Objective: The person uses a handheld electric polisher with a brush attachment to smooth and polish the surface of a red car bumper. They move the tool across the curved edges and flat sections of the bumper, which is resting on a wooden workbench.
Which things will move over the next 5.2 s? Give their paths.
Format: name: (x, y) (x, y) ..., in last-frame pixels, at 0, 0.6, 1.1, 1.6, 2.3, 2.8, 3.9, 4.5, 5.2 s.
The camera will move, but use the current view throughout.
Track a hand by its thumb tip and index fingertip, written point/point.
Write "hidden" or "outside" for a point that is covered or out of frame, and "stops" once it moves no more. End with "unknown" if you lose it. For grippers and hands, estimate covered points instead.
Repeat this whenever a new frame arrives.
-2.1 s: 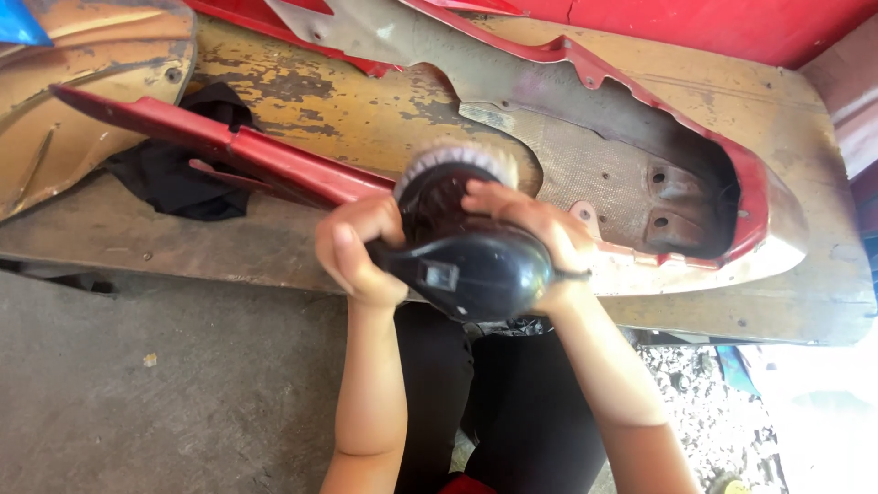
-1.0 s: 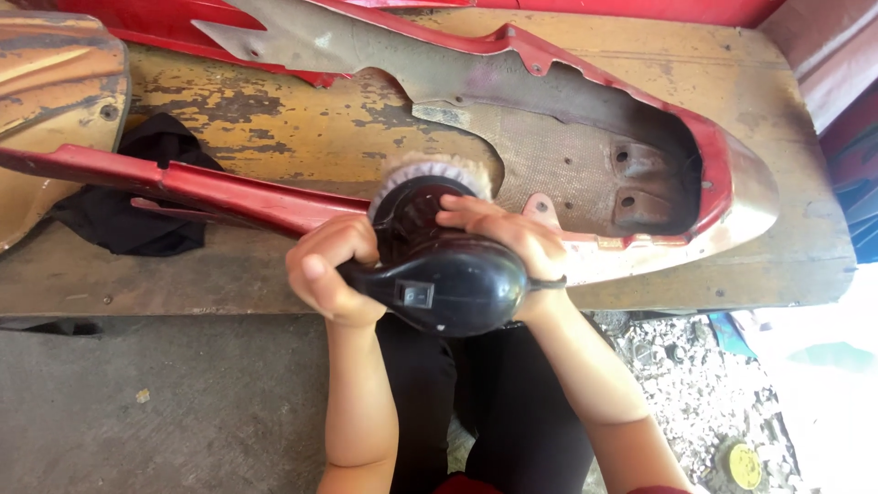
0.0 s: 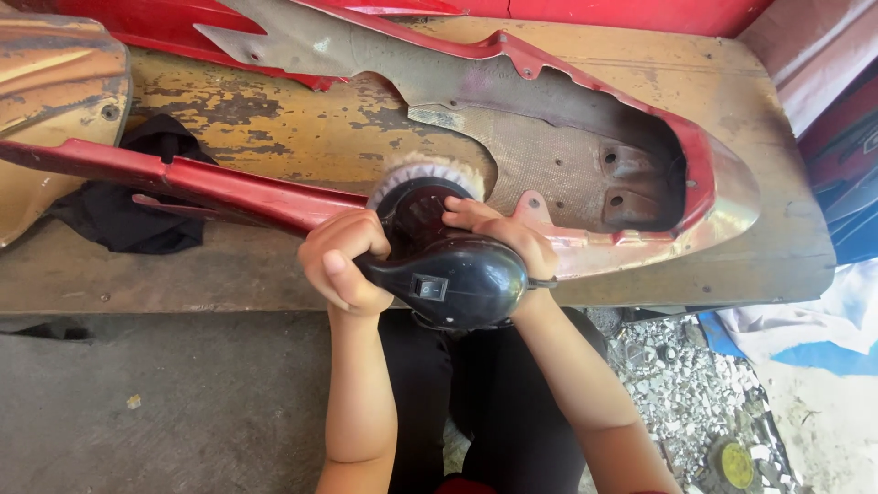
black electric polisher: (442, 255) (459, 268) (465, 264) (469, 273) (539, 272) (578, 276) (612, 282) (602, 262) (635, 290)
left hand: (340, 241)/(374, 259) (366, 246)/(391, 260) (353, 244)/(387, 257) (341, 262)/(380, 277) (458, 232)/(453, 258) (517, 229)/(503, 257) (587, 247)/(557, 270) (568, 212)/(540, 248) (633, 257)/(595, 275)
right hand: (464, 249)/(479, 225) (455, 275)/(496, 236) (459, 287)/(491, 223) (477, 297)/(491, 237) (529, 296)/(571, 236) (560, 324)/(617, 246) (613, 280)/(638, 258) (573, 307)/(633, 237) (591, 321)/(670, 267)

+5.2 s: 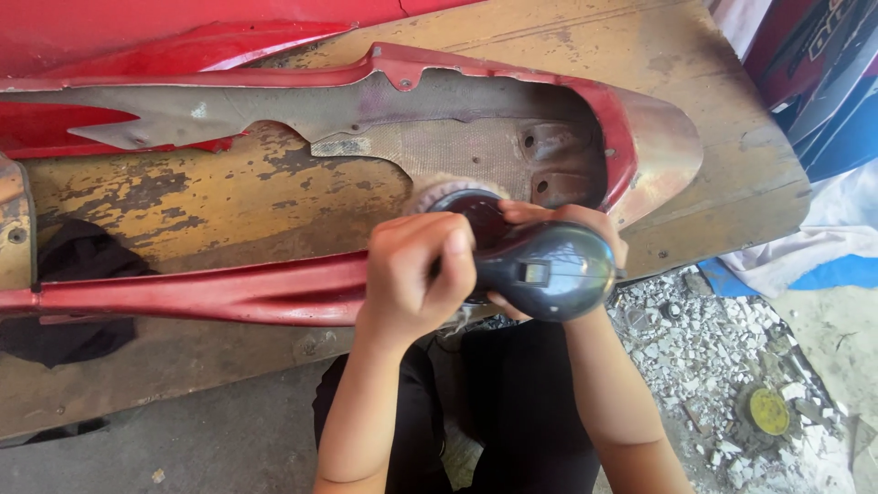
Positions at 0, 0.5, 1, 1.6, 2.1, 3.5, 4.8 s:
black electric polisher: (510, 257) (525, 249) (521, 236) (537, 228) (547, 215) (610, 237) (656, 209)
left hand: (468, 231)/(453, 256) (473, 228)/(459, 254) (457, 207)/(457, 236) (478, 196)/(472, 226) (481, 179)/(482, 204) (578, 200)/(558, 214) (621, 164)/(610, 181)
right hand: (492, 296)/(557, 218) (559, 238)/(561, 212) (514, 276)/(557, 200) (518, 272)/(579, 192) (519, 253)/(587, 171) (571, 263)/(661, 212) (618, 241)/(698, 187)

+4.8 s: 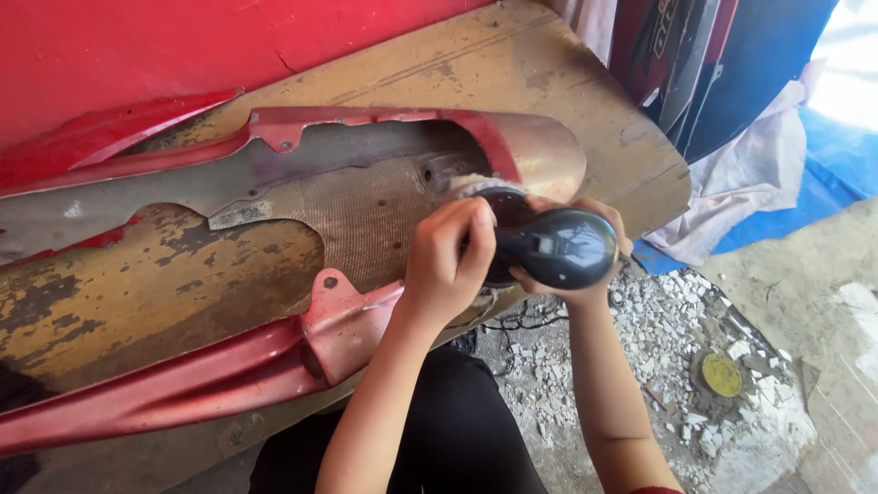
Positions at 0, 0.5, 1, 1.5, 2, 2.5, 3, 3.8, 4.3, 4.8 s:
black electric polisher: (535, 240) (548, 229) (552, 221) (552, 208) (491, 154) (459, 148) (450, 161) (449, 175) (424, 179) (398, 175)
left hand: (485, 211)/(485, 224) (506, 189)/(496, 213) (512, 171)/(515, 191) (512, 159)/(505, 190) (435, 96)/(443, 135) (398, 94)/(405, 138) (401, 109)/(403, 147) (403, 136)/(410, 172) (375, 144)/(380, 186) (344, 144)/(348, 187)
right hand: (515, 272)/(573, 208) (526, 260)/(587, 196) (531, 250)/(589, 187) (539, 244)/(599, 175) (484, 189)/(537, 118) (453, 184)/(493, 111) (446, 183)/(477, 119) (447, 207)/(469, 138) (431, 209)/(448, 136) (403, 206)/(418, 133)

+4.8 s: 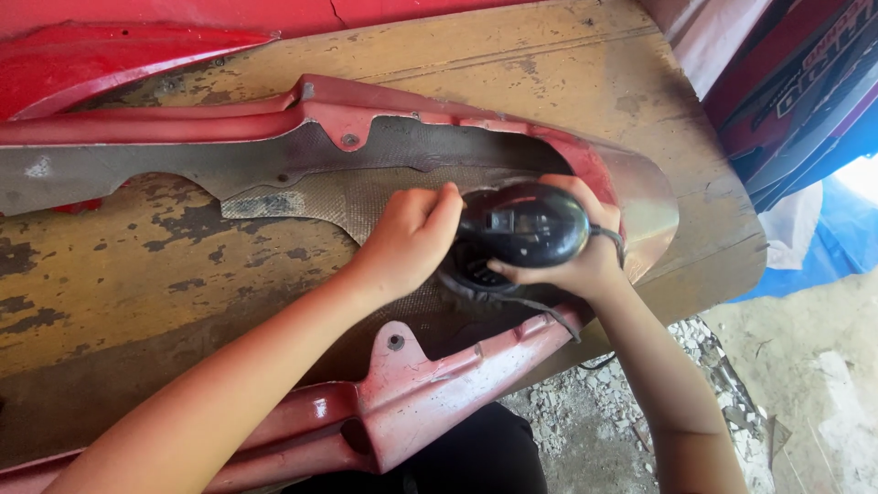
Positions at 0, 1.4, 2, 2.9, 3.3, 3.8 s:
black electric polisher: (508, 235) (463, 238) (442, 235) (443, 260) (429, 263) (432, 266)
left hand: (455, 188)/(442, 234) (409, 195)/(404, 241) (386, 196)/(385, 243) (379, 237)/(391, 290) (356, 248)/(378, 298) (377, 258)/(390, 321)
right hand: (500, 267)/(536, 187) (456, 271)/(481, 193) (441, 272)/(464, 189) (445, 305)/(439, 228) (442, 308)/(421, 244) (454, 312)/(445, 219)

